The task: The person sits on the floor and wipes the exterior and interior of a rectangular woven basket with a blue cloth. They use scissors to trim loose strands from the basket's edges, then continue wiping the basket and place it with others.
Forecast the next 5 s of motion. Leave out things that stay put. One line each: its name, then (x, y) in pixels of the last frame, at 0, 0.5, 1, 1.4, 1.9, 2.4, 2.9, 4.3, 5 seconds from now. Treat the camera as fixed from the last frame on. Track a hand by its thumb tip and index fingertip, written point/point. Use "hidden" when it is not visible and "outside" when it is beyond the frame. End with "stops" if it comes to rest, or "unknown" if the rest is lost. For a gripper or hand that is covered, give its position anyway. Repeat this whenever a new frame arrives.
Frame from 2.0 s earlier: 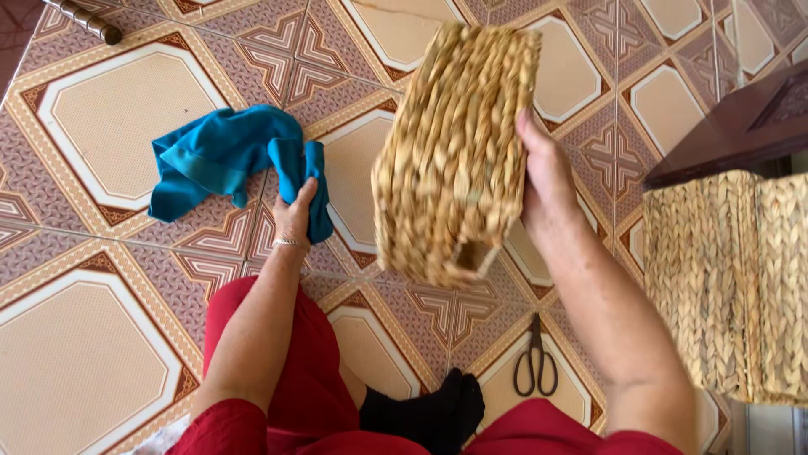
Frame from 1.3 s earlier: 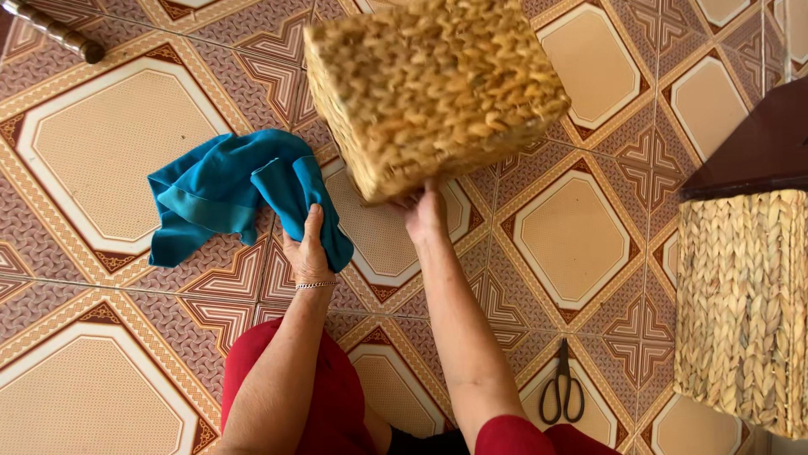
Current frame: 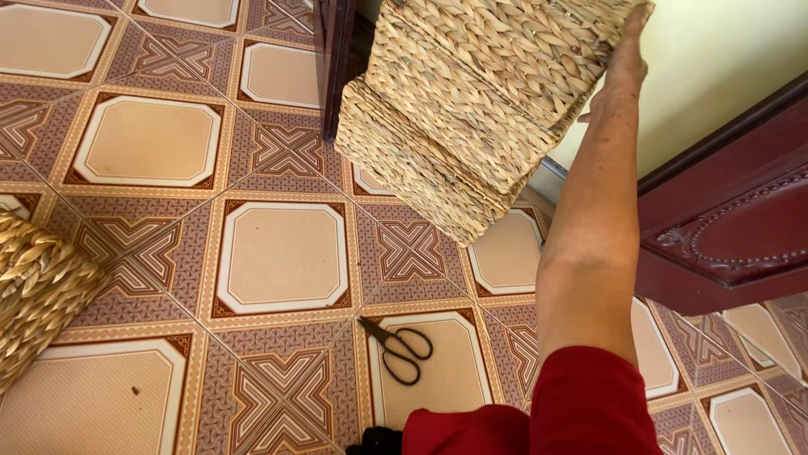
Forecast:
narrow woven basket with handle slots: (518, 44) (470, 47) (364, 103) (318, 145) (236, 231) (229, 262) (213, 284) (168, 396) (161, 372)
folded blue cloth: hidden hidden outside outside outside outside (223, 321) (164, 307) (167, 257)
right hand: (625, 11)/(621, 52) (525, 80)/(564, 70) (419, 144)/(469, 95) (349, 197)/(349, 131) (295, 271)/(278, 258) (272, 398)/(263, 399) (237, 354)/(230, 314) (196, 301)/(167, 285) (202, 261)/(183, 243)

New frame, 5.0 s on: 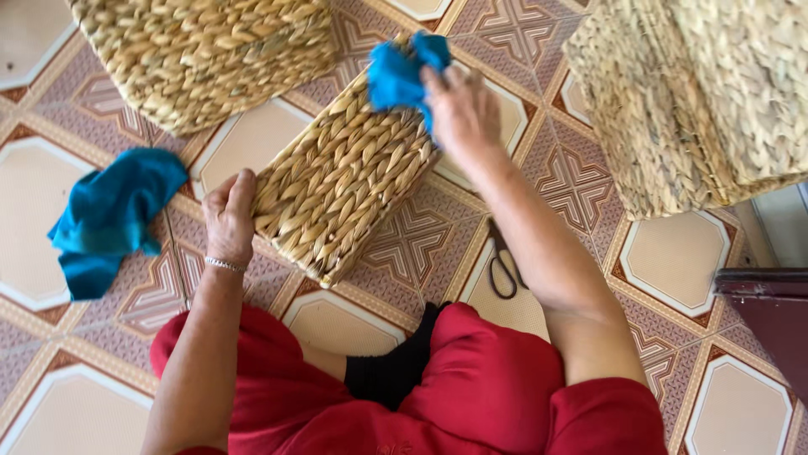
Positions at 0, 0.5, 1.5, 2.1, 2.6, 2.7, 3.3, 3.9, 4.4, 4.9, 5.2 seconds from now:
narrow woven basket with handle slots: (347, 171) (362, 140) (341, 177) (352, 174) (357, 150) (359, 141) (355, 144) (298, 184) (296, 166) (283, 167) (278, 166)
folded blue cloth: (404, 76) (264, 246) (411, 53) (331, 132) (258, 281) (263, 261) (293, 223) (489, 104) (424, 226) (413, 233) (413, 233)
black scissors: (504, 263) (504, 263) (504, 263) (504, 263) (504, 263) (504, 263) (504, 263) (504, 263) (504, 263) (493, 256) (488, 258)
left hand: (243, 176)/(255, 187) (239, 181)/(253, 199) (232, 173)/(246, 179) (235, 178)/(247, 179) (245, 192)/(243, 181) (239, 196)/(241, 188) (225, 181)/(243, 196) (169, 168)/(183, 187) (297, 129)/(306, 128) (381, 156)/(390, 148) (373, 154)/(379, 144)
right hand: (425, 96)/(423, 70) (313, 252)/(278, 246) (410, 79)/(413, 66) (358, 153)/(352, 145) (305, 280)/(273, 261) (312, 267)/(280, 255) (333, 252)/(314, 232) (489, 108)/(494, 90) (423, 230)/(427, 202) (488, 290)/(498, 271) (484, 290)/(492, 269)

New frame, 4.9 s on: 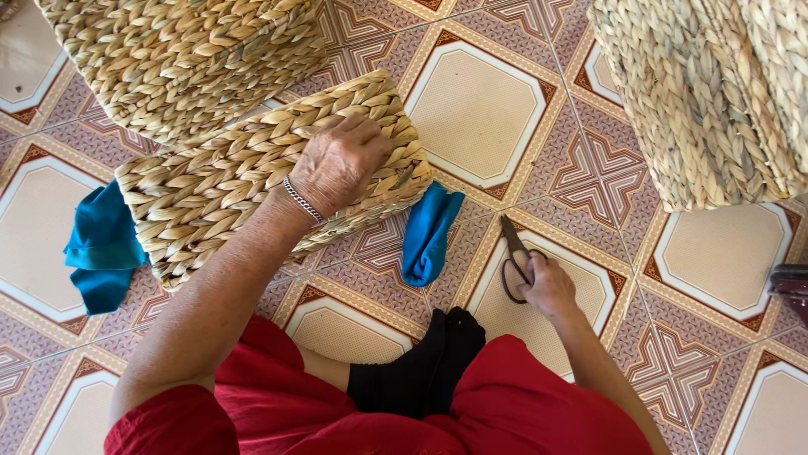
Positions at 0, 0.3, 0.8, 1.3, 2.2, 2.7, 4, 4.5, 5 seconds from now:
narrow woven basket with handle slots: (271, 177) (267, 177) (267, 176) (268, 172) (267, 176) (266, 177) (270, 178) (294, 178) (314, 183)
black scissors: (518, 259) (514, 261) (533, 229) hidden (303, 198) (358, 190) (467, 197) (510, 239) (469, 293)
left hand: (377, 159)/(386, 150) (369, 157)/(374, 146) (369, 158)/(375, 146) (357, 150)/(358, 138) (344, 169)/(344, 150) (344, 171)/(345, 154) (397, 183)/(392, 174) (213, 188)/(179, 165) (194, 223)/(179, 200)
right hand: (517, 292)/(530, 272) (514, 292)/(524, 269) (504, 241)/(534, 197) (430, 215)/(434, 160) (425, 207)/(426, 156) (429, 200)/(426, 154) (464, 210)/(475, 173) (528, 250)/(542, 219) (446, 238)/(464, 199)

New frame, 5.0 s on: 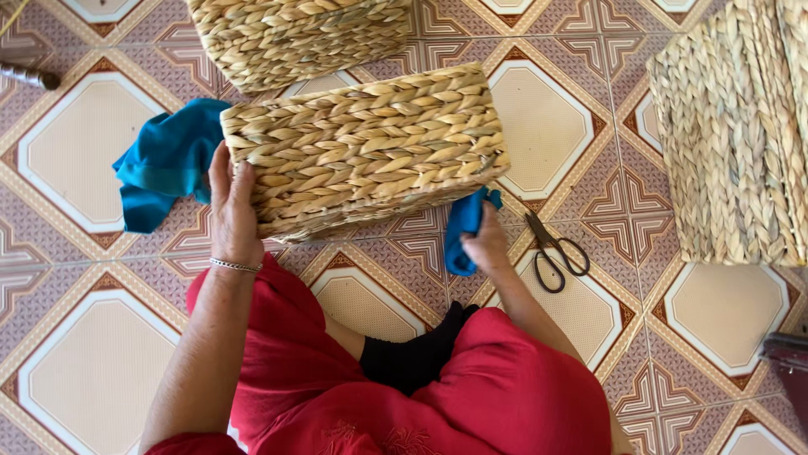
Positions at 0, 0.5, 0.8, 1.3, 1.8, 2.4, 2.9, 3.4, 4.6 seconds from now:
narrow woven basket with handle slots: (364, 152) (368, 154) (371, 152) (355, 167) (374, 161) (376, 151) (386, 148) (396, 139) (407, 130)
folded blue cloth: (465, 230) (433, 128) (290, 143) (449, 114) (237, 181) (165, 229) (425, 119) (502, 120) (484, 29)
left hand: (244, 163)/(229, 139) (244, 170)/(235, 143) (250, 174)/(239, 145) (247, 186)/(242, 159) (243, 190)/(245, 158) (257, 186)/(244, 147) (303, 204)/(282, 179) (300, 175)/(313, 166) (341, 151)/(296, 82)
right hand: (462, 235)/(485, 201) (476, 158)/(502, 114) (382, 154)/(378, 126) (473, 121)/(477, 85) (334, 165)/(332, 161) (310, 218)/(276, 197) (495, 143)/(499, 101) (549, 87)/(562, 50) (509, 75)/(529, 6)

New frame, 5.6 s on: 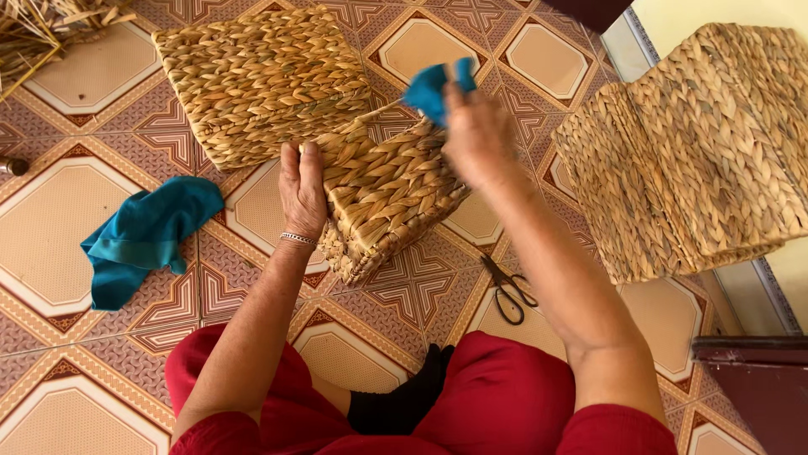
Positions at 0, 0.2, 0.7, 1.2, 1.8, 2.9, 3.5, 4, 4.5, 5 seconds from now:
narrow woven basket with handle slots: (389, 190) (403, 169) (377, 190) (380, 192) (383, 178) (362, 189) (387, 181) (402, 174) (399, 168) (384, 175)
folded blue cloth: (438, 88) (312, 174) (406, 101) (423, 101) (342, 142) (406, 101) (463, 101) (339, 170) (319, 195) (445, 107)
left hand: (309, 148)/(316, 159) (320, 157)/(318, 155) (286, 153)/(297, 151) (297, 153)/(311, 155) (293, 153)/(302, 159) (283, 150)/(293, 161) (294, 157)/(303, 169) (305, 170)/(296, 163) (294, 162)/(301, 167) (288, 216)/(276, 216)
right hand: (451, 114)/(452, 81) (339, 212)/(318, 180) (431, 139)/(420, 95) (432, 100)/(435, 98) (395, 172)/(365, 135) (427, 134)/(416, 95) (473, 114)/(476, 83) (376, 189)/(362, 165) (354, 219)/(332, 193) (454, 118)/(455, 96)

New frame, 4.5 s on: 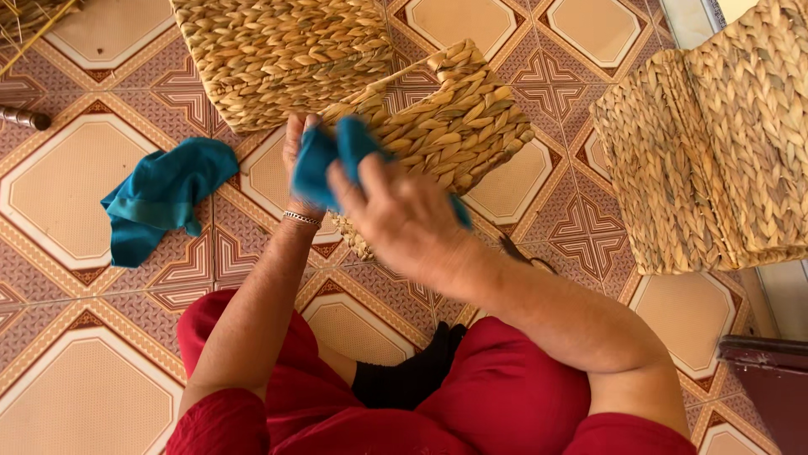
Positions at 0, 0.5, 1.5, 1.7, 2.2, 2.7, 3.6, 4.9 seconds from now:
narrow woven basket with handle slots: (423, 139) (407, 147) (417, 177) (409, 177) (400, 185) (433, 173) (413, 187) (431, 181)
folded blue cloth: (338, 164) (481, 75) (533, 148) (559, 120) (476, 119) (352, 175) (498, 120) (341, 211)
left hand: (311, 125)/(318, 132) (302, 182)/(288, 181) (349, 235)/(308, 206) (344, 235)/(304, 207) (323, 238)/(308, 207) (367, 282)/(327, 221) (363, 270)/(323, 219) (366, 275)/(338, 235)
right hand: (373, 193)/(352, 163) (490, 88)/(494, 62) (530, 151)/(537, 124) (557, 115)/(580, 85) (481, 150)/(498, 108) (397, 203)/(367, 177) (514, 144)/(515, 117) (387, 230)/(357, 210)

